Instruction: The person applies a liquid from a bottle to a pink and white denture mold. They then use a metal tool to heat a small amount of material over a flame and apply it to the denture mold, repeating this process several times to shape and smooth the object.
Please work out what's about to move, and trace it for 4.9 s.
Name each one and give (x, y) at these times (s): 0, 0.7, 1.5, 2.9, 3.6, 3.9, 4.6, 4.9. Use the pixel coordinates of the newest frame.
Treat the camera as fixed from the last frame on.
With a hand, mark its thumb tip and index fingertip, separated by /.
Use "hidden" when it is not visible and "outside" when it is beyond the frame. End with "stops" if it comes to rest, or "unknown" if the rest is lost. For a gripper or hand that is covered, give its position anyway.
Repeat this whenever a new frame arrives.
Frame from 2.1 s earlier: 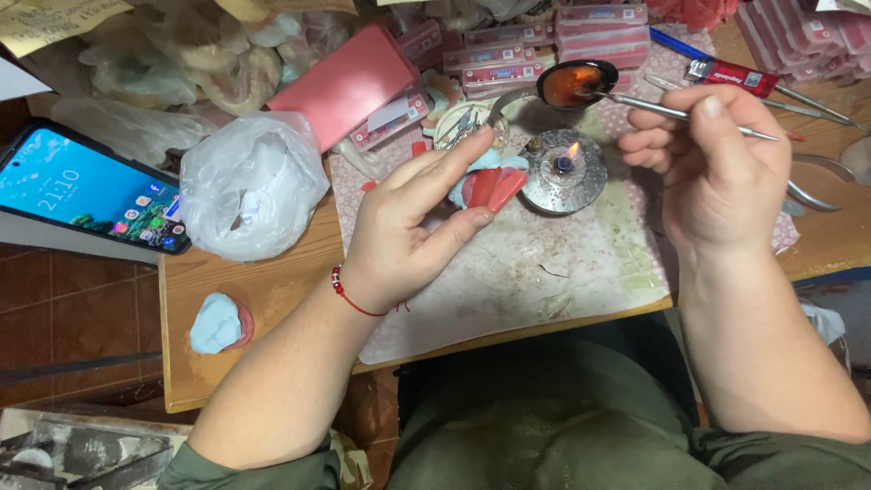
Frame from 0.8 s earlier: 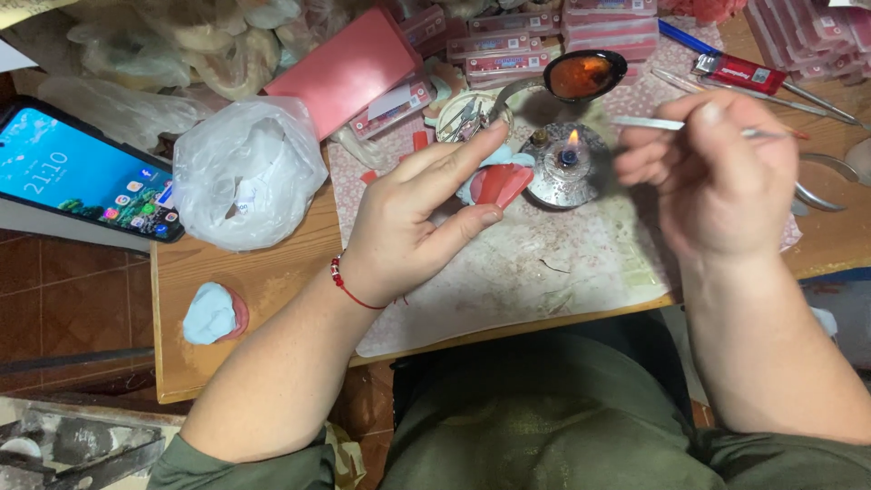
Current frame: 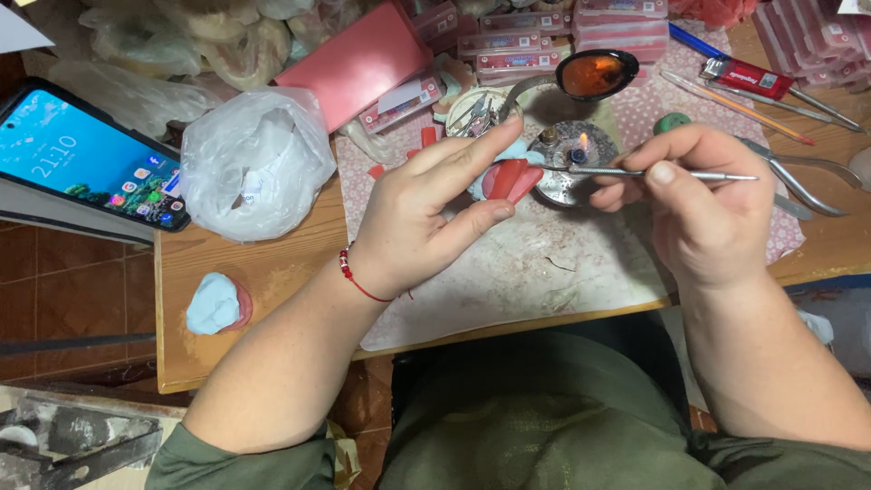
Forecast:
blue dental cast with red wax rims: (508, 177) (509, 166) (509, 166) (506, 165) (504, 168) (492, 151) (487, 143) (492, 149)
metal wax spatula: (644, 173) (683, 141) (617, 217) (623, 205) (616, 209) (656, 164) (664, 168) (667, 168)
left hand: (510, 204)/(510, 130) (506, 198)/(499, 117) (505, 199)/(495, 118) (504, 201)/(489, 117) (506, 203)/(496, 121) (483, 174)/(466, 92) (474, 170)/(453, 86) (482, 177)/(463, 94)
right hand: (650, 166)/(635, 162) (698, 124)/(665, 127) (619, 220)/(593, 205) (627, 222)/(605, 205) (626, 215)/(606, 197) (680, 149)/(647, 154) (671, 150)/(653, 153) (674, 151)/(655, 156)

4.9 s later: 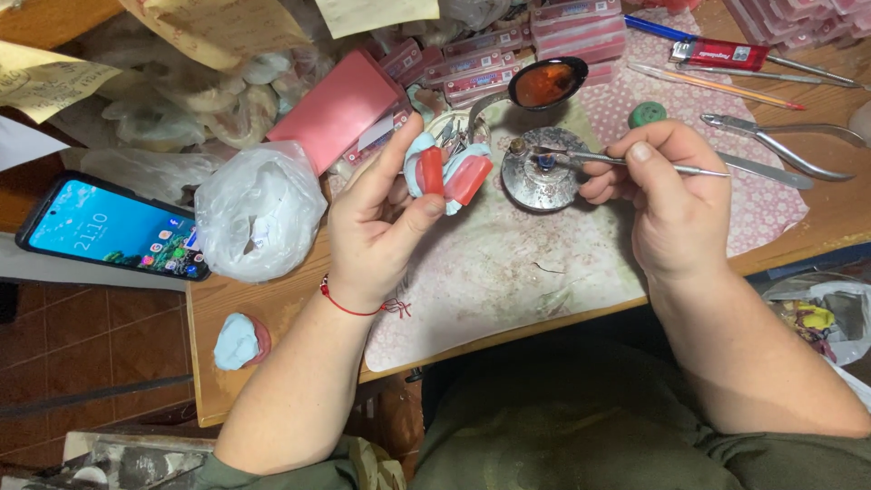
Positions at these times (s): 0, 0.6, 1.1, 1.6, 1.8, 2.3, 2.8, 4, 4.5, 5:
blue dental cast with red wax rims: (446, 171) (450, 174) (455, 176) (459, 180) (465, 186) (461, 186) (461, 184) (465, 189) stops
metal wax spatula: (629, 162) (633, 166) (631, 164) (630, 170) (593, 220) (562, 238) (559, 240) (560, 227) (569, 217) (578, 214)
left hand: (440, 199)/(412, 127) (448, 201)/(416, 129) (454, 204)/(427, 135) (460, 209)/(435, 139) (466, 217)/(440, 144) (465, 217)/(440, 144) (465, 213)/(441, 143) (470, 220)/(450, 150) stops
right hand: (631, 144)/(617, 152) (636, 145)/(616, 153) (627, 155)/(616, 154) (626, 162)/(614, 160) (592, 219)/(567, 206) (564, 245)/(541, 229) (557, 245)/(535, 231) (556, 227)/(536, 215) (564, 217)/(543, 206) (576, 214)/(553, 202)

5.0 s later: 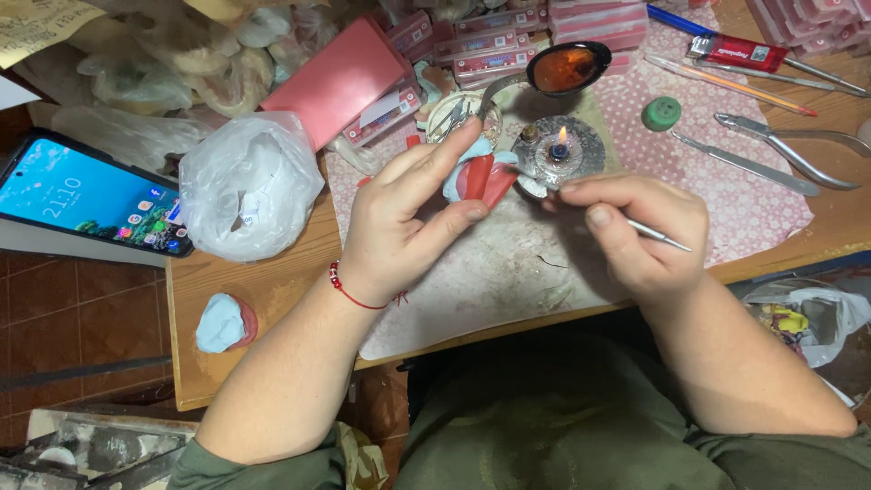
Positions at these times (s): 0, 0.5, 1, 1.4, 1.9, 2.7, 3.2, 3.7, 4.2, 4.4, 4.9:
blue dental cast with red wax rims: (483, 174) (482, 174) (483, 175) (483, 174) (483, 172) (484, 173) (474, 164) (465, 156) (463, 157) (470, 165) (486, 194)
metal wax spatula: (599, 207) (602, 207) (601, 209) (577, 237) (573, 236) (595, 211) (579, 225) (687, 90) (705, 102) (735, 131) (600, 192)
left hand: (485, 207)/(469, 130) (483, 208)/(464, 127) (484, 211)/(463, 130) (483, 208)/(465, 132) (483, 208)/(462, 128) (481, 207)/(462, 127) (471, 196)/(448, 117) (458, 185)/(429, 106) (457, 185)/(429, 104) (452, 188)/(437, 107) (459, 217)/(453, 132)
right hand: (598, 207)/(572, 193) (603, 211)/(577, 194) (598, 213)/(571, 197) (578, 240)/(556, 222) (568, 243)/(547, 221) (587, 219)/(566, 197) (589, 235)/(560, 215) (678, 82)/(668, 78) (697, 98)/(689, 89) (717, 131)/(677, 112) (497, 276)/(574, 219)

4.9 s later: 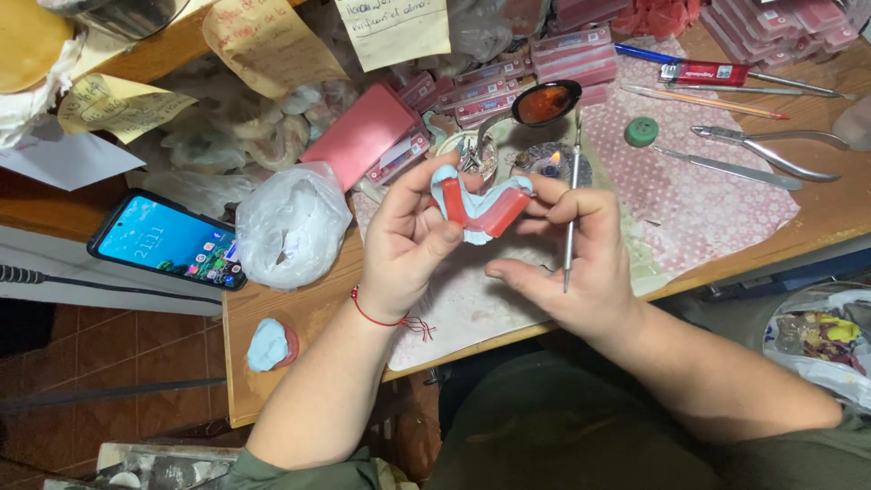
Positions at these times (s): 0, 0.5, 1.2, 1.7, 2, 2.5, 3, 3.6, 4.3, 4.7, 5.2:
blue dental cast with red wax rims: (479, 208) (499, 233) (475, 231) (455, 203) (457, 201) (459, 199) stops
metal wax spatula: (573, 197) (566, 207) (595, 234) (623, 169) (626, 171) stops
left hand: (457, 228)/(449, 162) (503, 286)/(475, 198) (492, 262)/(463, 196) (478, 229)/(440, 173) (474, 222)/(443, 172) (477, 223)/(440, 168) (480, 228)/(443, 170) (481, 232)/(448, 173) stops
right hand: (496, 277)/(554, 222) (516, 275)/(559, 233) (591, 226)/(573, 202) (619, 168)/(603, 156) (629, 162)/(609, 160) (638, 161)/(616, 161) (636, 165)/(615, 164) stops

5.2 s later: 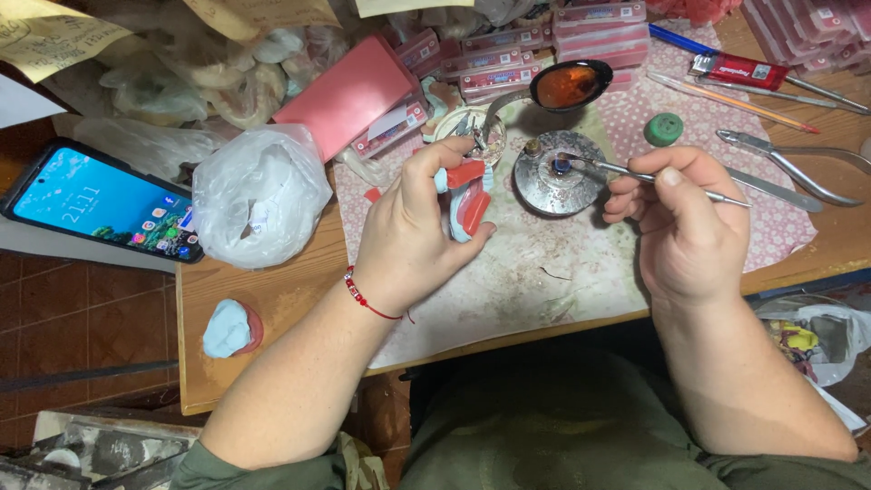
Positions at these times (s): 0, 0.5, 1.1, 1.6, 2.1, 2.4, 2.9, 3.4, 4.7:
blue dental cast with red wax rims: (467, 195) (467, 194) (468, 194) (468, 195) (474, 206) (480, 210) stops
metal wax spatula: (653, 180) (652, 180) (652, 181) (651, 180) (592, 224) (587, 224) (578, 235) (578, 235) (588, 228)
left hand: (487, 232)/(455, 162) (487, 232)/(455, 160) (487, 231)/(455, 158) (486, 233)/(456, 165) (496, 233)/(465, 174) (496, 232)/(469, 179) stops
right hand: (660, 175)/(641, 166) (660, 174)/(640, 166) (660, 175)/(640, 167) (659, 175)/(641, 167) (603, 227)/(576, 213) (598, 227)/(571, 215) (587, 241)/(561, 229) (587, 242)/(560, 230) (595, 233)/(571, 222)

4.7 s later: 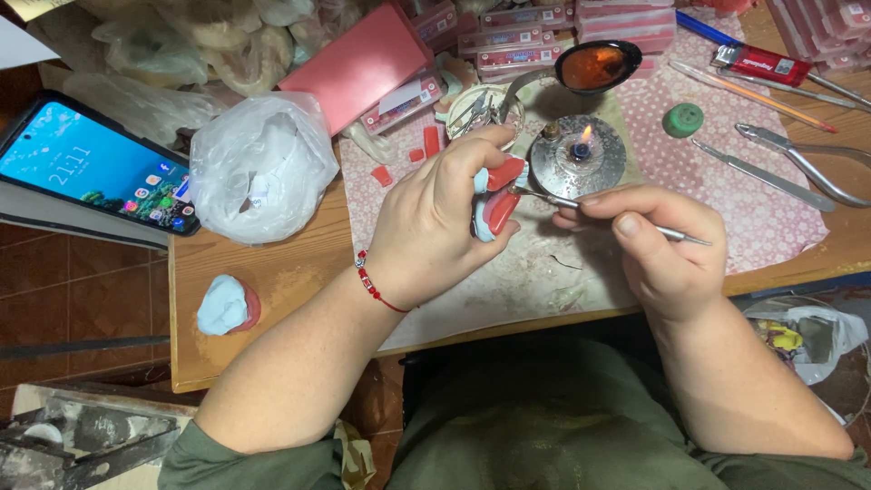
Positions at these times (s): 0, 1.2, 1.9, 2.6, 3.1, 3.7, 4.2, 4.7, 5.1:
blue dental cast with red wax rims: (499, 193) (497, 193) (495, 194) (482, 178) (481, 178) (484, 186) stops
metal wax spatula: (610, 216) (591, 249) (600, 235) (692, 103) (692, 119) (596, 204) (593, 221) (594, 222) (591, 243)
left hand: (507, 211)/(496, 162) (503, 208)/(494, 165) (506, 217)/(491, 164) (496, 203)/(475, 142) (490, 198)/(474, 133) (493, 199)/(483, 126) (492, 207)/(482, 153) (492, 205)/(481, 155) (489, 197)/(480, 154)
right hand: (618, 222)/(591, 210) (602, 252)/(572, 238) (603, 244)/(576, 228) (703, 98)/(687, 93) (708, 114)/(684, 110) (606, 207)/(587, 193) (601, 234)/(580, 214) (607, 243)/(586, 224) (610, 249)/(588, 230)

